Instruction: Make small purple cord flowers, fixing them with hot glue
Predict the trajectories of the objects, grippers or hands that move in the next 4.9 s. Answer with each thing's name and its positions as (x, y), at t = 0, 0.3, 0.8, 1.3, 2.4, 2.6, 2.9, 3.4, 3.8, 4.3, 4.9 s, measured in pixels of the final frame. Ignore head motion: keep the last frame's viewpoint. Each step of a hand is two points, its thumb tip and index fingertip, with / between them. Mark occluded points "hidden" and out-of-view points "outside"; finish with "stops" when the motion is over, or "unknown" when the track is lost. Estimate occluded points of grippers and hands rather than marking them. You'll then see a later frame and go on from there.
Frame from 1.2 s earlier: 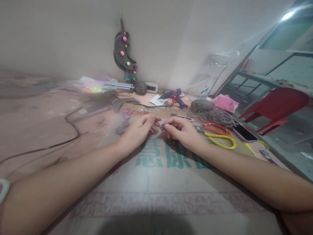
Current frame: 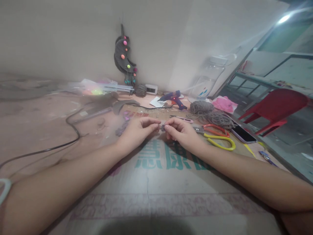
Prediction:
small purple cord flower with trailing cord: (163, 127) (163, 127) (163, 128) (162, 125) (159, 122) (160, 123) (161, 124) (163, 126) (164, 126) (164, 127) (161, 123)
left hand: (159, 126)/(161, 124) (159, 125)/(155, 126) (157, 124)/(160, 122) (161, 127)/(158, 129) (157, 124)/(155, 127) (158, 125)/(156, 127) (160, 126)/(157, 129) (162, 127)/(161, 125) (162, 126)/(159, 131) (162, 128)/(160, 131) (159, 124)/(157, 128)
right hand: (164, 127)/(165, 129) (164, 127)/(166, 129) (164, 126)/(165, 128) (170, 119)/(163, 125) (169, 125)/(169, 120) (172, 119)/(169, 120) (168, 122)/(165, 124) (165, 126)/(165, 129) (166, 126)/(164, 130) (165, 126)/(166, 129) (164, 129)/(165, 131)

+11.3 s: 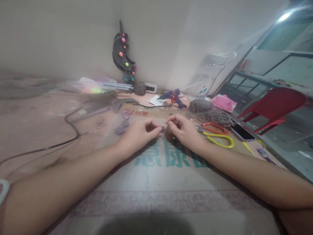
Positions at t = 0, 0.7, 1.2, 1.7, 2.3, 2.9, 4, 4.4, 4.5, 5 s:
right hand: (169, 123)/(167, 124) (166, 128)/(163, 129) (167, 129)/(165, 130) (166, 127)/(163, 128) (166, 129)/(164, 131) (168, 124)/(165, 126) (167, 126)/(166, 127) (166, 129)/(164, 130) (165, 129)/(164, 131) (174, 117)/(174, 124)

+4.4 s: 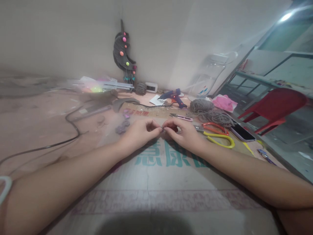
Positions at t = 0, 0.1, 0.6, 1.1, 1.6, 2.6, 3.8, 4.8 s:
small purple cord flower with trailing cord: (162, 129) (163, 129) (163, 128) (161, 122) (163, 124) (163, 123) (160, 120) (159, 121)
blue hot glue gun: (172, 96) (172, 96) (172, 96) (172, 96) (172, 96) (173, 96) (190, 119) (185, 127)
left hand: (162, 130)/(160, 133) (162, 130)/(160, 133) (163, 128)/(160, 132) (160, 123)/(160, 124) (162, 126)/(163, 127) (162, 125)/(159, 129) (159, 122)/(156, 124) (157, 123)/(155, 125)
right hand: (166, 128)/(164, 129) (166, 129)/(164, 130) (174, 116)/(174, 124) (169, 122)/(167, 118) (166, 124)/(166, 126) (177, 100)/(179, 95) (181, 124)/(183, 125) (178, 132)/(180, 131)

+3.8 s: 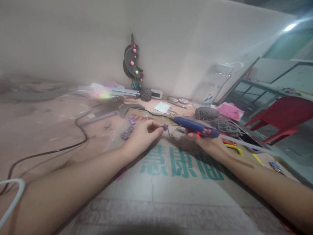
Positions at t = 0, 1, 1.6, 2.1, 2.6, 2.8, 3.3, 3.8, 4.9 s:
blue hot glue gun: (197, 128) (191, 135) stops
right hand: (187, 133)/(188, 133) (183, 140)/(186, 139) (183, 138)/(187, 139) (183, 139)/(189, 140) (183, 139)/(188, 139) (183, 139)/(188, 139) (184, 138)/(188, 139) (184, 137)/(186, 136) (184, 139)/(188, 139)

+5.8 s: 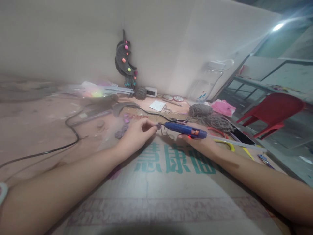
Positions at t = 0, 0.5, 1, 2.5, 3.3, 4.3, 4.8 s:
blue hot glue gun: (185, 131) (185, 130) (191, 121) (170, 99) stops
right hand: (178, 135)/(183, 135) (178, 135)/(181, 134) (183, 126)/(183, 133) (172, 112)/(174, 117) (168, 128)/(164, 130) (164, 134)/(165, 122) (168, 128)/(167, 130)

